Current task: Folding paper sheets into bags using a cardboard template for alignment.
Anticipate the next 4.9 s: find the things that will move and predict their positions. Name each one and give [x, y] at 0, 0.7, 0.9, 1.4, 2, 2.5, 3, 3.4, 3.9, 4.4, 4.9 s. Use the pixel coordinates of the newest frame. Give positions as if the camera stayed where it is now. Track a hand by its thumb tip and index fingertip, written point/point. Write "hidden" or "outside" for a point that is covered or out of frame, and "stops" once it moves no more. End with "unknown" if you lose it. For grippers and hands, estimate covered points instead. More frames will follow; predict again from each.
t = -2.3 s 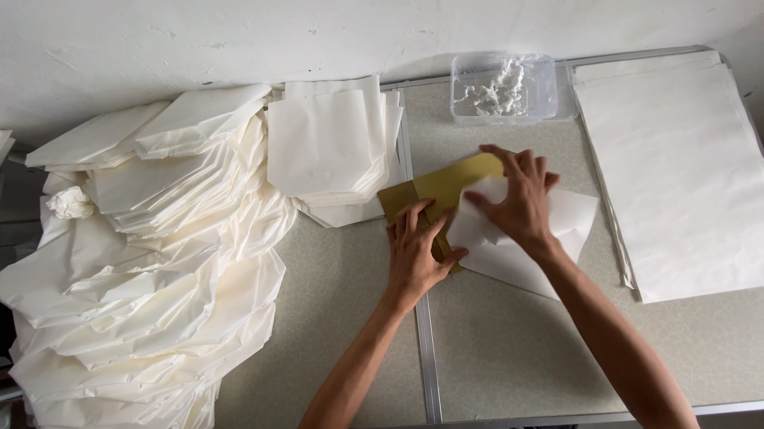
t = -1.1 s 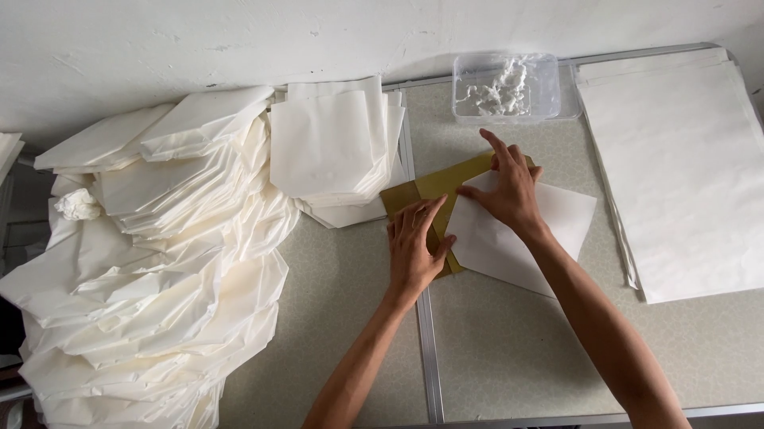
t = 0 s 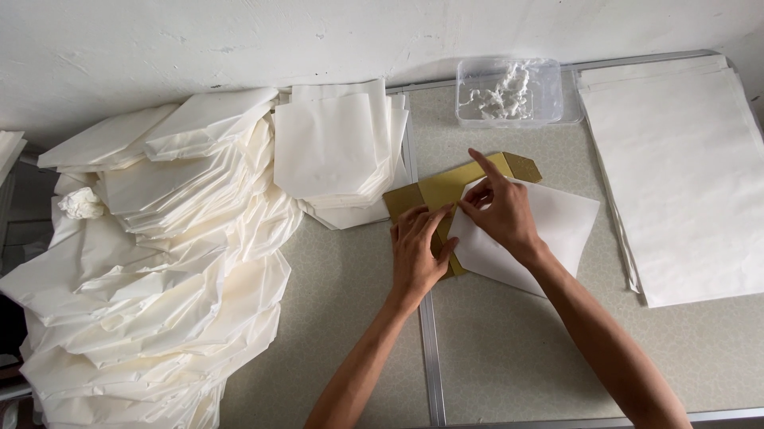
left hand: [456, 240]/[451, 205] [454, 238]/[440, 196] [454, 239]/[442, 195] [454, 239]/[454, 222] [469, 251]/[456, 219] [466, 252]/[454, 216] [468, 251]/[455, 214] [465, 250]/[450, 208] stops
right hand: [464, 208]/[471, 149] [451, 237]/[446, 185] [455, 235]/[450, 181] [473, 221]/[472, 172] [495, 193]/[501, 161] [449, 245]/[469, 172] [488, 179]/[518, 130] [449, 249]/[458, 176] [474, 198]/[497, 141] [448, 246]/[455, 171] [451, 234]/[463, 163]

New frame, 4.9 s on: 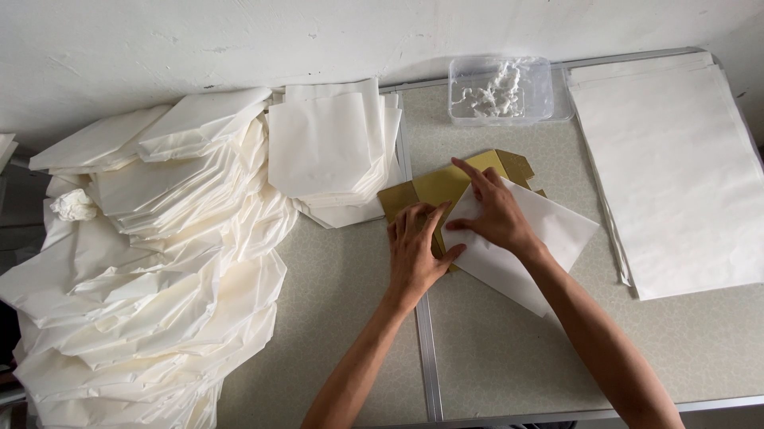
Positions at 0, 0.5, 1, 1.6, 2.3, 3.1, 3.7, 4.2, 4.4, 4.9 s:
left hand: [463, 249]/[449, 204] [465, 245]/[451, 221] [469, 244]/[461, 221] [456, 240]/[461, 223] [469, 250]/[446, 219] [466, 251]/[444, 218] [466, 250]/[447, 221] [467, 251]/[445, 224] [467, 251]/[445, 224] [474, 256]/[453, 252]
right hand: [446, 232]/[456, 161] [457, 208]/[463, 163] [457, 208]/[466, 165] [457, 208]/[461, 162] [462, 218]/[463, 167] [471, 219]/[461, 176] [467, 223]/[458, 175] [452, 215]/[459, 163] [457, 203]/[460, 163] [462, 220]/[460, 162]

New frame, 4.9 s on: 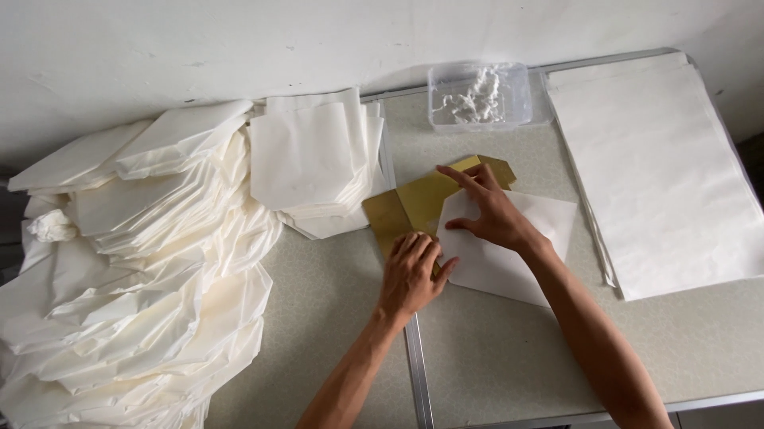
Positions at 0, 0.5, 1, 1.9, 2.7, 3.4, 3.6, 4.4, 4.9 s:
white folded paper bag: [504, 244] [506, 245] [506, 245] [506, 244] [509, 246] [498, 261] [491, 266] [485, 268] [475, 271]
left hand: [458, 262]/[438, 258] [451, 255]/[445, 247] [454, 256]/[443, 251] [446, 250]/[441, 246] [444, 249]/[443, 246] [442, 249]/[435, 239] [436, 244]/[427, 229] [434, 239]/[426, 224] [421, 243]/[432, 222]
right hand: [445, 227]/[442, 169] [439, 224]/[454, 154] [448, 211]/[460, 147] [451, 222]/[457, 148] [456, 194]/[460, 148] [461, 220]/[457, 157] [461, 216]/[455, 160] [444, 237]/[441, 173] [459, 204]/[457, 165]

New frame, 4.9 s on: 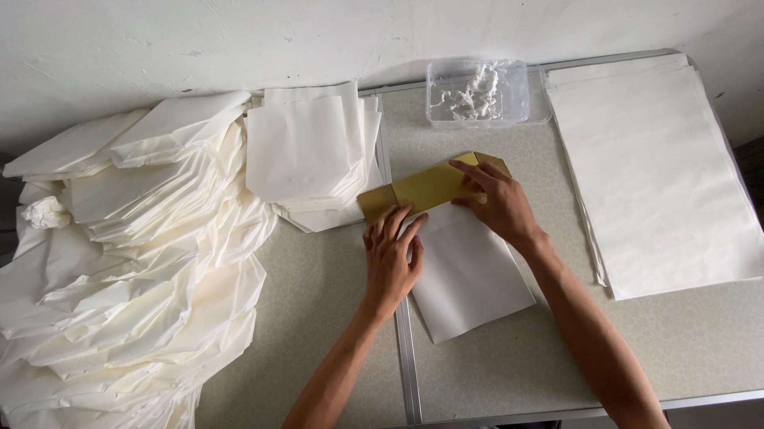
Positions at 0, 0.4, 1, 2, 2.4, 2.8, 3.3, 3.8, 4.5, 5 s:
white folded paper bag: [468, 268] [460, 257] [461, 255] [461, 241] [438, 225] [442, 205] [423, 203] [413, 209] [413, 209] [428, 205]
left hand: [415, 239]/[426, 219] [390, 226]/[399, 203] [391, 229]/[405, 208] [465, 282]/[468, 247] [453, 264]/[446, 238] [428, 270]/[445, 251] [450, 263]/[461, 245] [451, 262]/[455, 265] [450, 261]/[448, 270] [452, 267]/[452, 269]
right hand: [454, 202]/[453, 162] [468, 206]/[453, 170] [455, 236]/[447, 171] [469, 224]/[463, 159] [477, 218]/[492, 165] [493, 219]/[487, 157] [483, 232]/[486, 187] [466, 246]/[452, 211] [472, 193]/[472, 156] [493, 187]/[493, 151]

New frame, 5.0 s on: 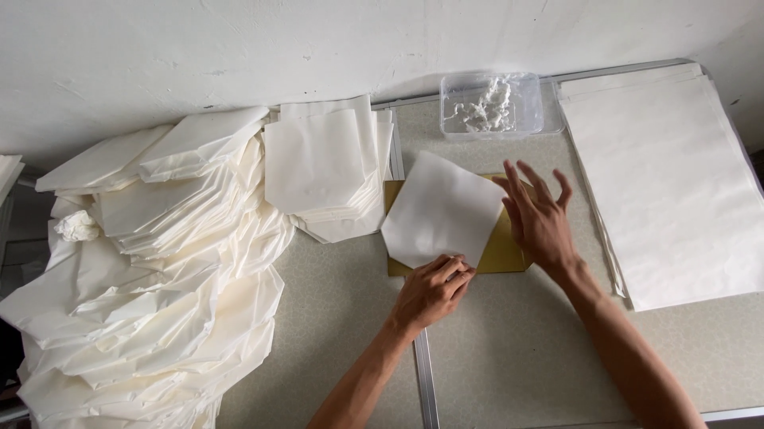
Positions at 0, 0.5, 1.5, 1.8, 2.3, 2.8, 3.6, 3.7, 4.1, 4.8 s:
white folded paper bag: [442, 214] [470, 226] [471, 229] [472, 227] [476, 224] [492, 231] [493, 234] [493, 234] [480, 223] [478, 220]
left hand: [466, 276]/[467, 279] [451, 257]/[422, 214] [457, 261]/[420, 211] [418, 244]/[400, 208] [430, 247]/[395, 205] [455, 260]/[398, 203] [438, 251]/[403, 206] [437, 251]/[403, 206] [437, 245]/[405, 205] [463, 266]/[419, 208]
right hand: [507, 197]/[507, 161] [495, 235]/[491, 196] [494, 193]/[495, 151] [452, 254]/[437, 217] [455, 212]/[453, 167] [458, 229]/[456, 185] [479, 186]/[464, 156] [481, 179]/[466, 147] [473, 221]/[464, 188] [476, 205]/[462, 171]

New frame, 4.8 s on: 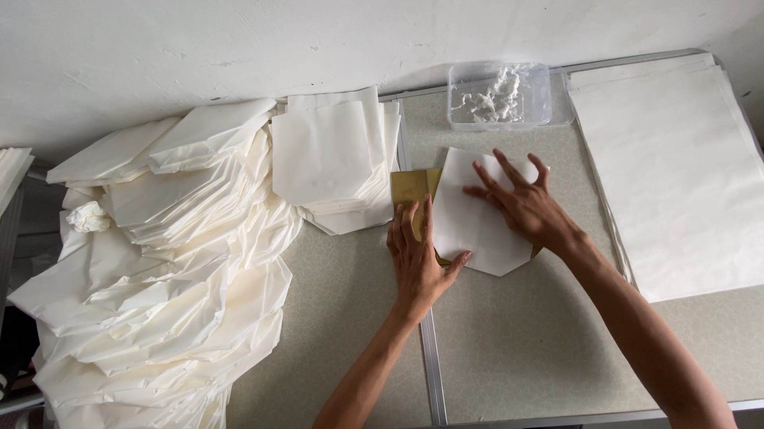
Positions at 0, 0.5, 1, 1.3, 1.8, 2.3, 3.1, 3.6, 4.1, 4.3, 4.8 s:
white folded paper bag: [487, 211] [484, 208] [462, 193] [463, 192] [473, 197] [471, 190] [472, 199] [472, 210] [468, 223] [470, 229] [485, 182]
left hand: [471, 257]/[428, 199] [460, 244]/[444, 207] [455, 257]/[461, 229] [464, 250]/[466, 237] [467, 256]/[471, 233] [464, 251]/[460, 217] [456, 246]/[466, 234] [449, 247]/[466, 244] [433, 244]/[445, 246] [434, 246]/[447, 249] [471, 272]/[455, 286]
right hand: [485, 197]/[471, 162] [495, 199]/[489, 161] [494, 240]/[482, 220] [483, 251]/[473, 226] [492, 246]/[483, 238] [490, 246]/[474, 231] [494, 248]/[492, 228] [503, 251]/[486, 237] [541, 220]/[566, 165] [559, 200]/[546, 173] [531, 192]/[565, 137]

